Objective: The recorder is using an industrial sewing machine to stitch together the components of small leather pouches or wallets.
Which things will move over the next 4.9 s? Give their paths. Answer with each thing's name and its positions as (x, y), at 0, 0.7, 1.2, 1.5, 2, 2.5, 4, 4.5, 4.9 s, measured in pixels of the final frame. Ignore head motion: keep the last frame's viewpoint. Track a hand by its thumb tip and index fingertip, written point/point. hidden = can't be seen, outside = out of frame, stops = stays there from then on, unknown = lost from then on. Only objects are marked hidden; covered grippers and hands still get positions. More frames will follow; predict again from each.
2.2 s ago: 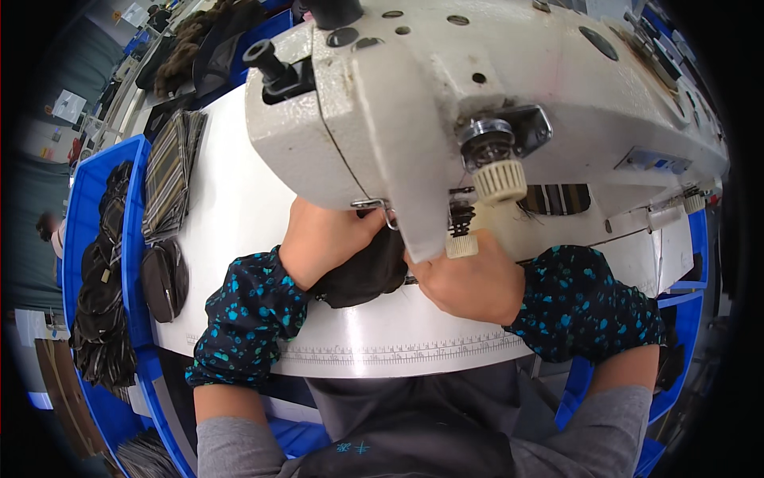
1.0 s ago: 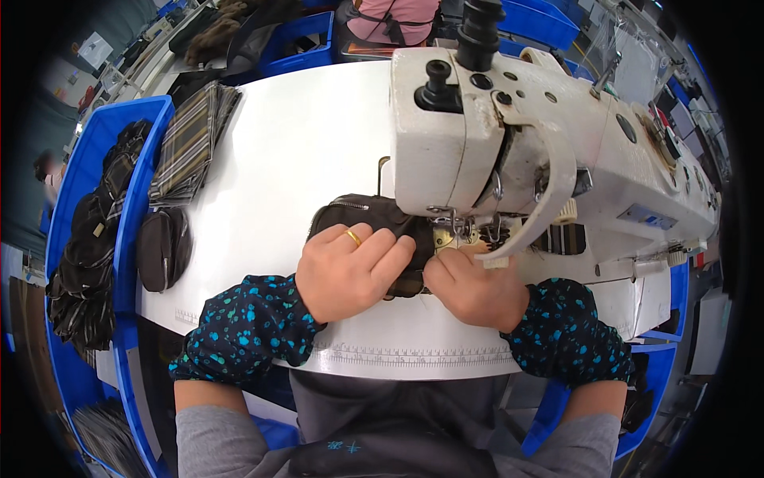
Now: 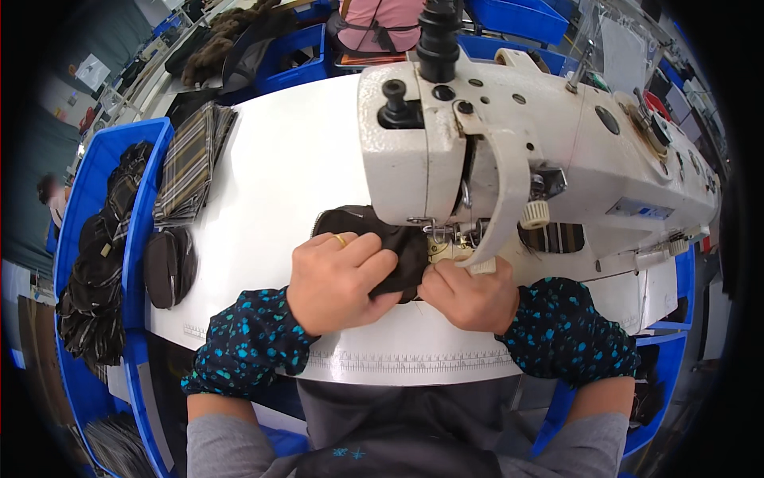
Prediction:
dark brown zippered pouch: (372, 247) (366, 250) (365, 257) (365, 253) (369, 236) (364, 230) (363, 226) (360, 228) (361, 241)
left hand: (388, 283)/(382, 267) (395, 290)/(404, 270) (391, 303)/(402, 282) (396, 299)/(406, 279) (397, 263)/(404, 249) (405, 258)/(409, 247) (403, 256)/(408, 240) (402, 243)/(408, 226) (404, 241)/(406, 224)
right hand: (438, 285)/(436, 278) (434, 300)/(433, 291) (425, 315)/(427, 308) (432, 311)/(433, 302) (433, 290)/(426, 264) (442, 269)/(434, 263) (438, 268)/(432, 255) stops

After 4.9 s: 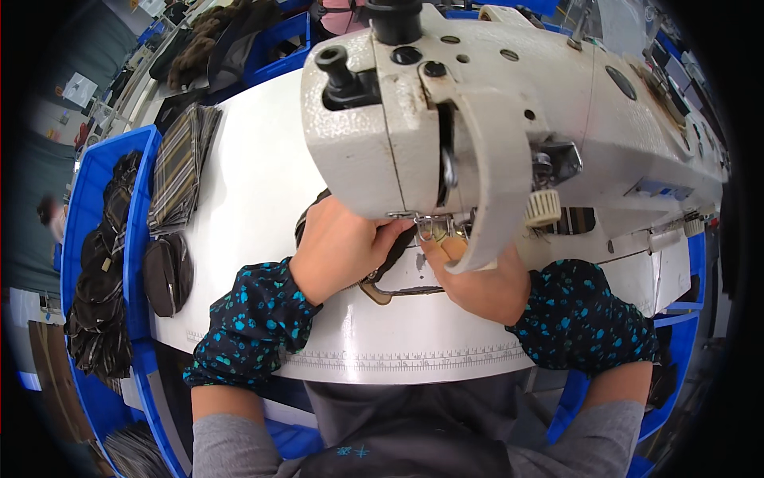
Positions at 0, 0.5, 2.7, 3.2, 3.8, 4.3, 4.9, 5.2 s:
dark brown zippered pouch: (356, 233) (360, 269) (366, 256) (365, 253) (366, 262) (371, 250) (359, 243) (374, 253)
left hand: (401, 230)/(402, 211) (394, 215)/(388, 205) (382, 293)/(410, 255) (383, 296)/(406, 269) (386, 302)/(407, 273) (401, 283)/(419, 255) (380, 265)/(404, 253) (370, 269)/(384, 256)
right hand: (438, 255)/(431, 248) (425, 288)/(405, 262) (427, 281)/(438, 272) (424, 320)/(418, 293) (426, 334)/(418, 308) (429, 314)/(426, 292) (431, 297)/(429, 282) (432, 299)/(431, 288)

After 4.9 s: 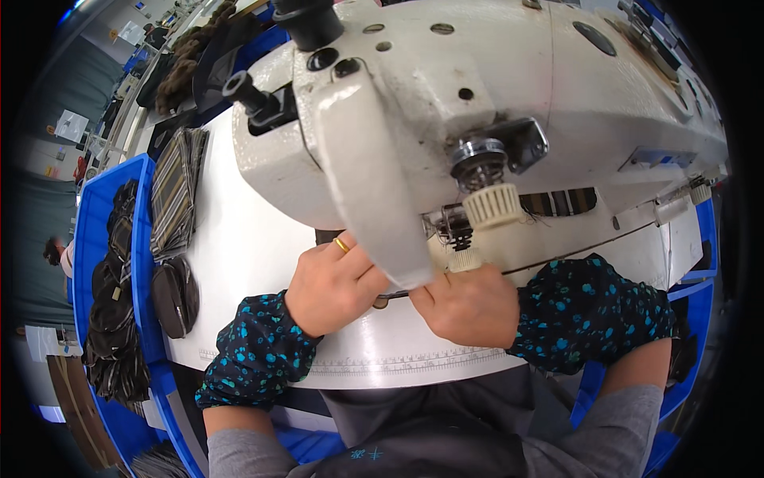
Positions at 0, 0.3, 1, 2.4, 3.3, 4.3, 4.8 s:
dark brown zippered pouch: (352, 249) (369, 256) (361, 251) (355, 244) (354, 258) (360, 260) (348, 251)
left hand: (376, 268)/(398, 253) (368, 272)/(379, 259) (382, 277)/(405, 258) (382, 246)/(399, 233) (376, 254)/(395, 235) (378, 283)/(352, 278) (376, 306)/(396, 268)
right hand: (431, 295)/(428, 280) (433, 297)/(430, 285) (430, 307)/(417, 287) (425, 277)/(408, 259) (427, 290)/(406, 272) (433, 282)/(435, 279) (430, 293)/(430, 282)

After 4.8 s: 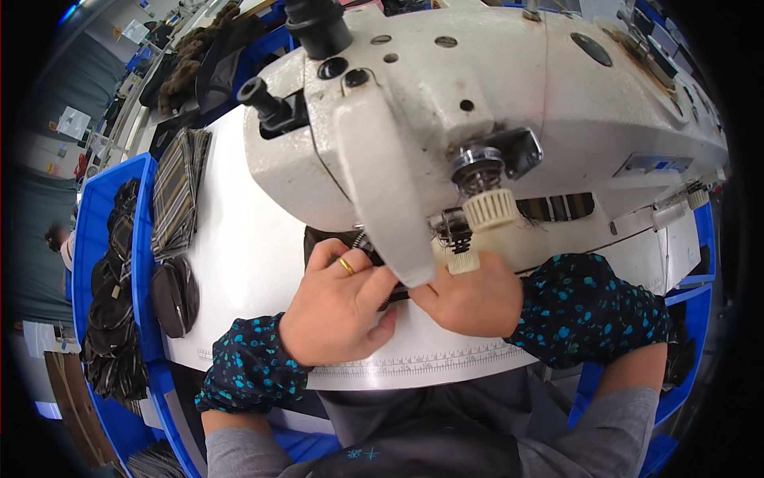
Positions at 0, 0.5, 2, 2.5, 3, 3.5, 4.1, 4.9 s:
dark brown zippered pouch: (349, 253) (356, 258) (354, 257) (354, 258) (373, 279) (372, 279) (374, 287) (376, 291)
left hand: (376, 309)/(396, 272) (374, 293)/(402, 273) (374, 260)/(398, 242) (375, 263)/(399, 244) (384, 250)/(388, 239) (382, 250)/(393, 239) (392, 258)/(399, 252) (390, 249)/(391, 237)
right hand: (430, 297)/(429, 285) (432, 316)/(421, 299) (427, 288)/(412, 270) (428, 290)/(413, 271) (426, 279)/(409, 261) (426, 292)/(409, 272) (432, 296)/(435, 289) (432, 295)/(440, 292)

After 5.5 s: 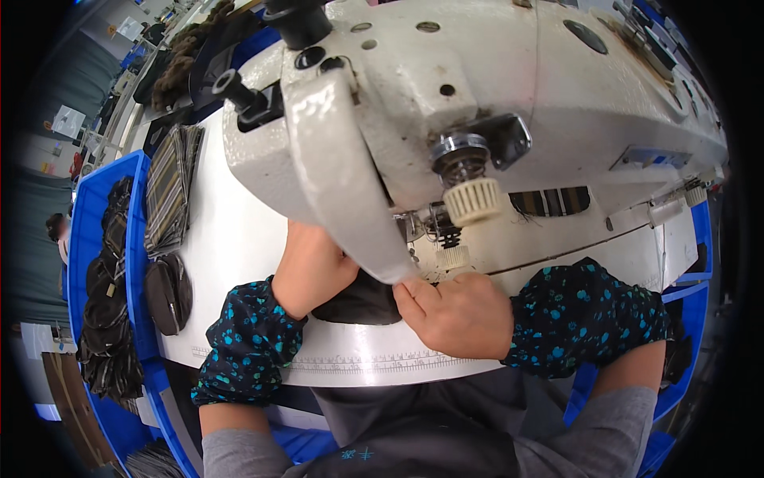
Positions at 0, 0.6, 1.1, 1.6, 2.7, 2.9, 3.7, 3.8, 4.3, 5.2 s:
dark brown zippered pouch: (357, 287) (358, 253) (400, 343) (689, 356) hidden hidden hidden hidden hidden hidden
rounded plaid fabric panel: (550, 200) (550, 200) (550, 200) (550, 200) (534, 195) (489, 289) (351, 253) (345, 256) stops
dark brown zippered pouch shell: (166, 294) (166, 294) (166, 294) (166, 294) (166, 294) (166, 294) (166, 294) (166, 294) (137, 333) (372, 474)
left hand: (368, 240)/(366, 222) (355, 201)/(354, 191) (376, 331)/(363, 322) (388, 431)/(394, 412) outside outside (184, 339)/(181, 336) (173, 329)/(170, 335) (139, 342)/(139, 346) (364, 464)/(374, 455)
right hand: (419, 308)/(407, 285) (423, 275)/(421, 267) (403, 362)/(413, 334) (653, 354)/(651, 337) (569, 197)/(568, 195) (481, 318)/(476, 294) (378, 318)/(346, 270) (373, 318)/(341, 273) (368, 319)/(339, 274) (397, 473)/(403, 460)

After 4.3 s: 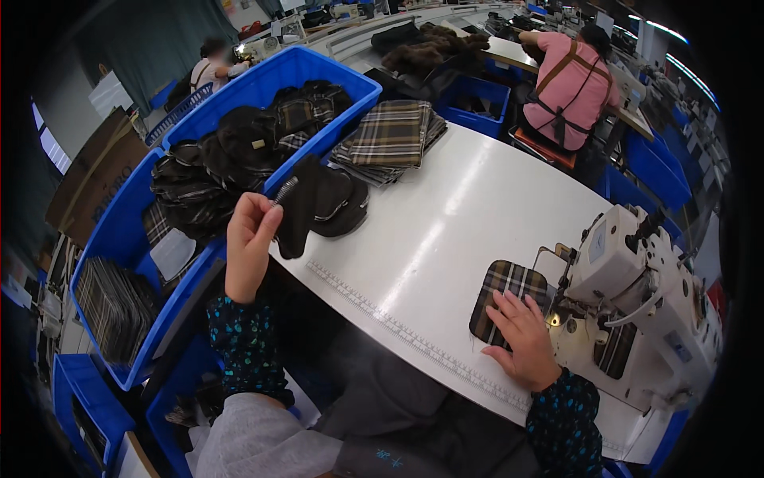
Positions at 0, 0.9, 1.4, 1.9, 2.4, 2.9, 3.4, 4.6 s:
dark brown zippered pouch shell: (298, 206) (431, 461) (452, 463) (486, 430) (457, 408) (455, 433) (462, 431) (479, 371)
left hand: (284, 212)/(276, 214) (406, 455)/(408, 453) (415, 464)/(419, 456) (430, 411)/(432, 414) (415, 343)/(425, 358) (441, 424)/(440, 411) (445, 422)/(445, 413) (508, 341)/(499, 343)
right hand: (481, 352)/(491, 310) (438, 472)/(438, 466) (439, 462)/(432, 463) (524, 434)/(515, 426) (471, 450)/(486, 424) (473, 423)/(483, 419) (490, 401)/(480, 416) (514, 353)/(526, 332)

